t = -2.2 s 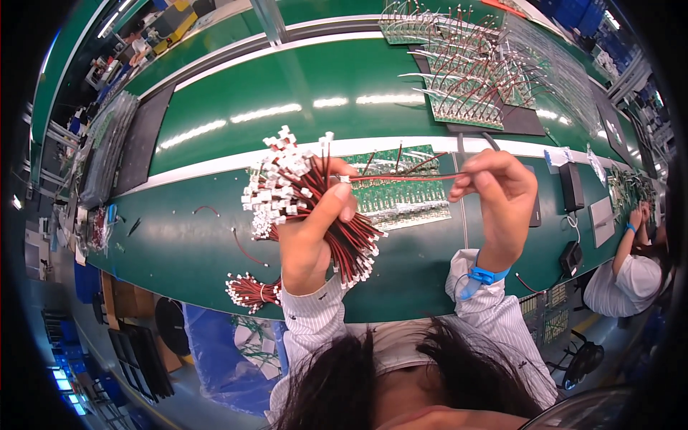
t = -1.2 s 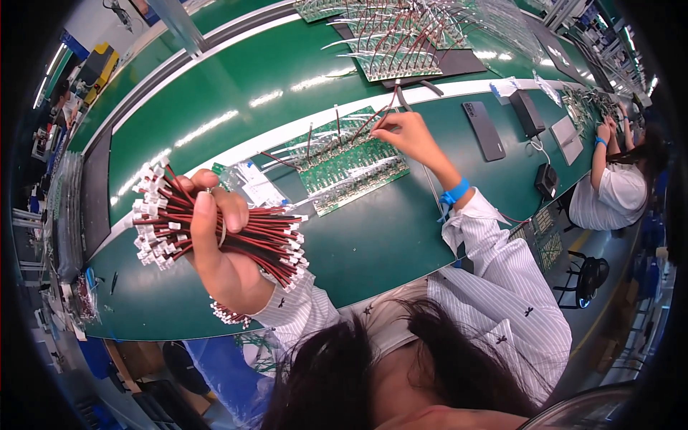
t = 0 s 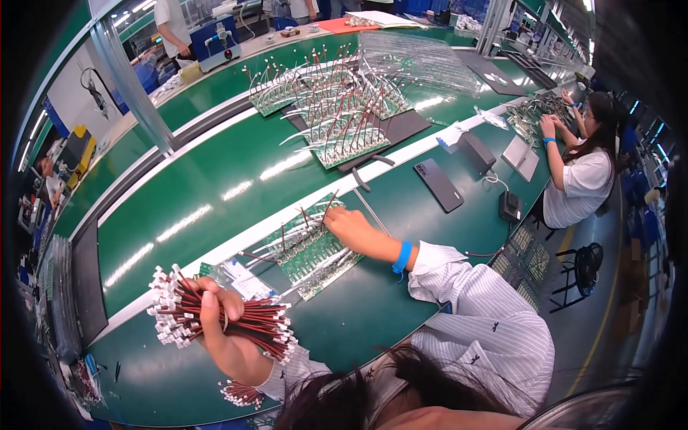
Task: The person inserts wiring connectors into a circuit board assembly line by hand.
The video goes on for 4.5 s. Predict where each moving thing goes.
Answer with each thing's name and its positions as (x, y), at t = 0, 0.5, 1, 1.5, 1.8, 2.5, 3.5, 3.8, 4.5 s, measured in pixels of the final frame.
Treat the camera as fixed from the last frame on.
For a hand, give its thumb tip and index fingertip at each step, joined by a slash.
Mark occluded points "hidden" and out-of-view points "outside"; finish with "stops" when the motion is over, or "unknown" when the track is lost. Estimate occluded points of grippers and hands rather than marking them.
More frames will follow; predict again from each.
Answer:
bundle of red-black wires with white connectors: (224, 315) (232, 314) (231, 319) (230, 324) (230, 326) (231, 318) (254, 304) (266, 298) (264, 307)
right hand: (336, 227)/(333, 224) (345, 222)/(344, 222) (424, 338)/(426, 334) (422, 347)/(419, 343) (427, 344)/(426, 340) (436, 337)/(434, 329) (404, 333)/(400, 326) (403, 336)/(397, 329) (405, 357)/(394, 349)

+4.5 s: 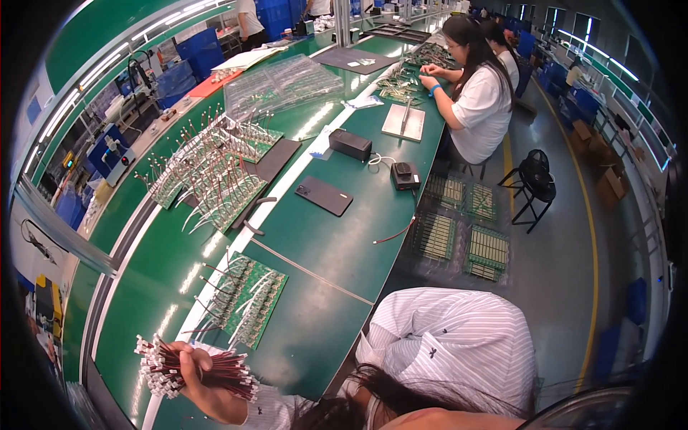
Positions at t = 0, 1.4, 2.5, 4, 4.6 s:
bundle of red-black wires with white connectors: (197, 369) (196, 366) (208, 341) (171, 379) (171, 385)
single red-black connector wire: hidden hidden (217, 295) (209, 316) (251, 240)
left hand: (181, 353)/(177, 345) (203, 347)/(198, 340) (222, 324)/(217, 326) (152, 361)/(160, 360) (148, 368)/(163, 372)
right hand: (394, 355)/(381, 353) (385, 374)/(369, 396) (206, 277)/(203, 274) (238, 308)/(236, 305) (253, 263)/(253, 260)

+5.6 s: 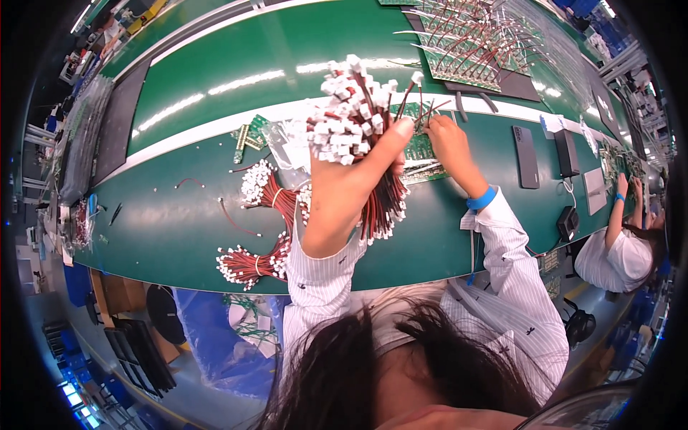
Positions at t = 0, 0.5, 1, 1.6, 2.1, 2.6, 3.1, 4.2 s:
bundle of red-black wires with white connectors: (365, 150) (395, 166) (397, 165) (338, 145) (341, 141) (326, 151) (321, 149) (264, 185)
single red-black connector wire: (405, 99) (449, 134) (487, 151) (409, 170) (433, 136) (416, 141) (401, 155) (441, 108)
single red-black connector wire: hidden hidden (383, 84) (343, 76) (363, 78) (347, 82) (348, 83) (235, 112)
left hand: (404, 126)/(393, 128) (443, 153)/(432, 150) (430, 131)/(426, 145) (345, 105)/(345, 106) (365, 101)/(359, 109) (349, 114)/(339, 108) (354, 111)/(342, 92) (266, 153)/(256, 127)
right hand: (429, 131)/(430, 128) (475, 134)/(456, 121) (577, 142)/(559, 126) (443, 189)/(441, 180) (486, 146)/(490, 138) (463, 161)/(465, 150) (438, 178)/(440, 172) (449, 124)/(449, 122)

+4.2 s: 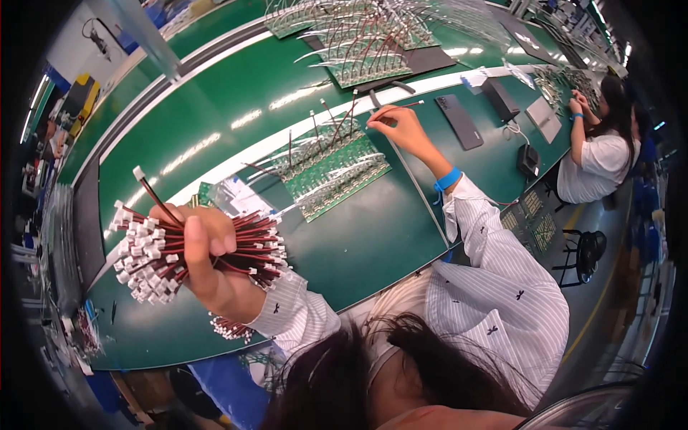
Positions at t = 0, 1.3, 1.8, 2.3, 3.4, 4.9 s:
bundle of red-black wires with white connectors: (199, 247) hidden (202, 233) (270, 193) (226, 206) (182, 236)
single red-black connector wire: (157, 198) hidden (180, 174) (307, 139) (322, 222) (329, 203)
right hand: (373, 124)/(372, 122) (363, 133)/(366, 131) (362, 132)/(364, 129) (360, 121)/(341, 123) (381, 218)/(362, 214) (319, 212)/(316, 208)

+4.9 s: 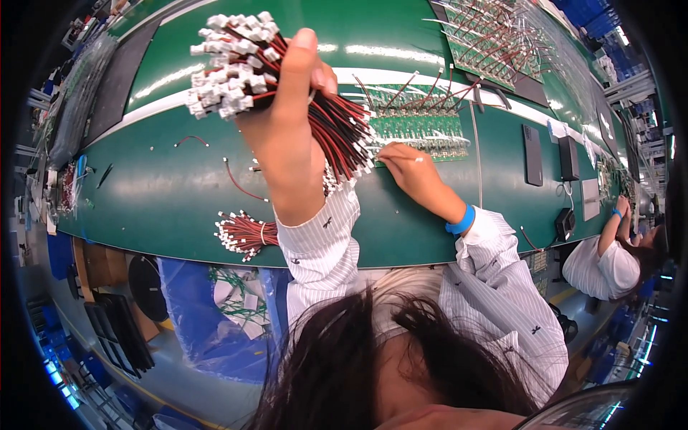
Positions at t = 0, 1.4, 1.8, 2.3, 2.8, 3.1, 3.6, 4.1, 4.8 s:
bundle of red-black wires with white connectors: (288, 99) (402, 101) (399, 97) (423, 110) (372, 89) (382, 98) (375, 107) (377, 101) (381, 106)
single red-black connector wire: hidden (502, 108) (501, 134) (521, 140) (457, 148) (432, 171) (439, 177) (441, 176) (429, 202)
left hand: (310, 37)/(300, 57) (456, 79)/(443, 83) (453, 92)/(436, 91) (478, 141)/(464, 120) (418, 66)/(402, 55) (433, 79)/(421, 64) (398, 79)/(391, 74) (388, 81)/(383, 63) (414, 115)/(392, 54)
right hand: (386, 161)/(385, 156) (577, 146)/(572, 127) (565, 170)/(560, 150) (591, 166)/(584, 148) (471, 193)/(470, 178) (439, 202)/(438, 189) (451, 203)/(452, 198) (461, 202)/(459, 200) (435, 226)/(426, 222)

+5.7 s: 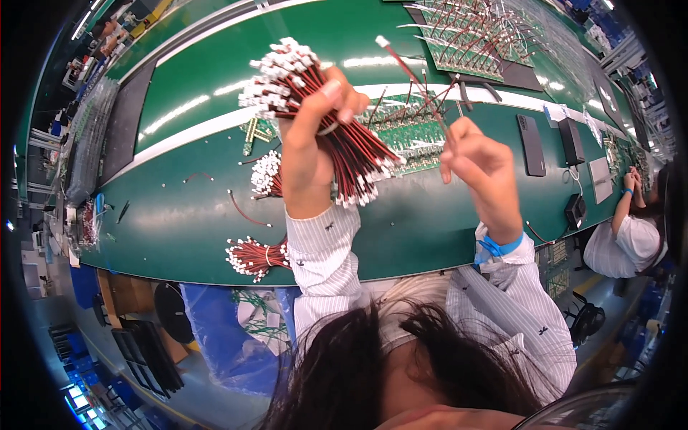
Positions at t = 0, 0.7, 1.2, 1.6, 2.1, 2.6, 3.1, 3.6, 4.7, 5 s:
bundle of red-black wires with white connectors: (323, 120) (275, 130) (282, 135) (329, 123) (430, 123) (445, 131) (434, 127) (356, 116) (337, 120) (321, 117)
single red-black connector wire: (418, 85) (408, 148) (391, 165) hidden hidden hidden hidden hidden hidden hidden
single red-black connector wire: hidden hidden hidden hidden hidden hidden (541, 119) (454, 105) (409, 138) (395, 130)
left hand: (329, 90)/(324, 78) (271, 90)/(268, 101) (291, 97)/(288, 70) (386, 118)/(370, 111) (482, 135)/(446, 78) (496, 144)/(454, 86) (484, 123)/(442, 65) (367, 74)/(373, 89) (367, 87)/(356, 71) (356, 86)/(355, 90)
right hand: (462, 157)/(452, 156) (389, 170)/(390, 166) (391, 176)/(392, 174) (425, 164)/(421, 159) (483, 122)/(494, 101) (498, 113)/(498, 125) (615, 132)/(598, 111) (537, 131)/(517, 120) (472, 162)/(468, 152) (429, 154)/(430, 149)

